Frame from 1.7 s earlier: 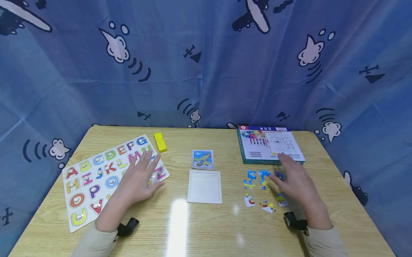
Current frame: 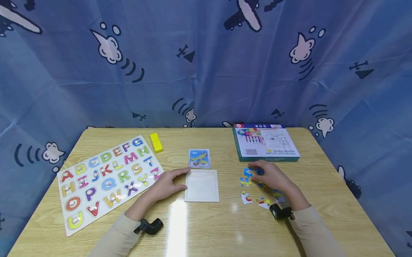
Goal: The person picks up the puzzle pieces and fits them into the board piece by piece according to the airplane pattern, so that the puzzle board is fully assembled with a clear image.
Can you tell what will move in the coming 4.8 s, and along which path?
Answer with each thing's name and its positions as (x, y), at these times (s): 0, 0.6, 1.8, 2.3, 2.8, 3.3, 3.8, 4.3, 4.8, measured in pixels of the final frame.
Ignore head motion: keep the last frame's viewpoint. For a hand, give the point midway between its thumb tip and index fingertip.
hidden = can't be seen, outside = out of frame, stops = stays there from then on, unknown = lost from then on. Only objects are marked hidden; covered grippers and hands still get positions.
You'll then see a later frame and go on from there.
blue puzzle piece with white cloud: (247, 173) (248, 172) (249, 171) (235, 170) (215, 173) (198, 177) (193, 177) stops
right hand: (256, 170) (255, 170) (256, 170) (243, 170) (223, 172) (206, 175) (200, 176) stops

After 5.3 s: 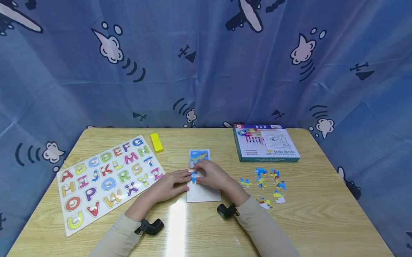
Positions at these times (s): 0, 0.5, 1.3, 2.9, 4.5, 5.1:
mostly blue puzzle piece: (261, 172) (261, 172) (261, 172) (260, 171) (247, 167) (224, 169)
right hand: (201, 174) (224, 165) (270, 164) (267, 171) (254, 167) (230, 169)

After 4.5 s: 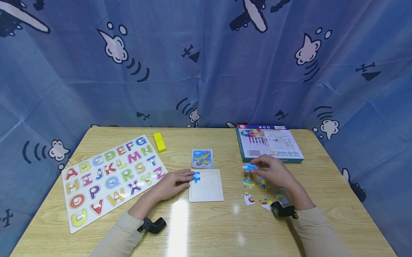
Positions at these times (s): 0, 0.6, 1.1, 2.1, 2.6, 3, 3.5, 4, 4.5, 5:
mostly blue puzzle piece: (250, 168) (227, 170) (212, 173) (205, 175) stops
right hand: (257, 167) (233, 170) (218, 172) (211, 174) (211, 175) (211, 175) (217, 171) (246, 165) (275, 165) (285, 168)

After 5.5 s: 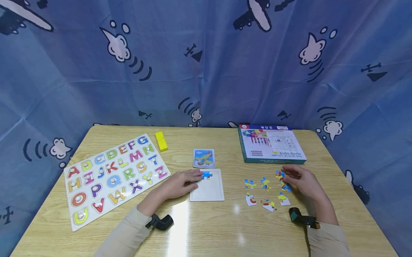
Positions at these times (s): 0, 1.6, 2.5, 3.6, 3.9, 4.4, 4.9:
blue, yellow and red puzzle piece: (280, 174) (281, 174) (253, 169) (216, 175) stops
right hand: (289, 171) (287, 173) (260, 168) (223, 172) stops

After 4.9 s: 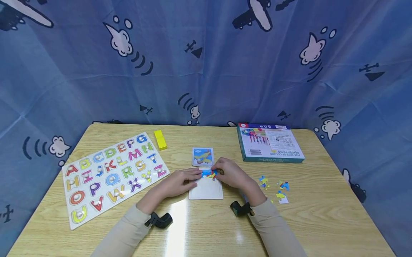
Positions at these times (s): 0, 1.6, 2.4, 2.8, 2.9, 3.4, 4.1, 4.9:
right hand: (220, 173) (219, 174) (219, 174) (218, 175) (218, 175) (218, 175) (218, 175) (243, 165)

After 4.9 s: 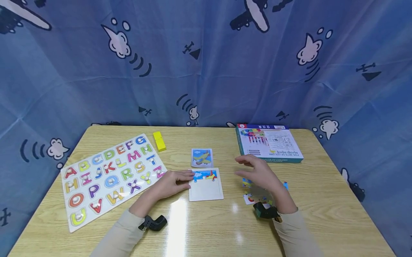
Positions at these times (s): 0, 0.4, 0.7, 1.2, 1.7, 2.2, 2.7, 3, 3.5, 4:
yellow and blue puzzle piece: (247, 183) (247, 183) (247, 183) (248, 182) (248, 183) (248, 182) (243, 179) (232, 178) (209, 181) (198, 183)
right hand: (242, 166) (254, 174) (255, 178) (254, 181) (254, 182) (254, 182) (249, 179) (239, 178) (215, 181) (205, 183)

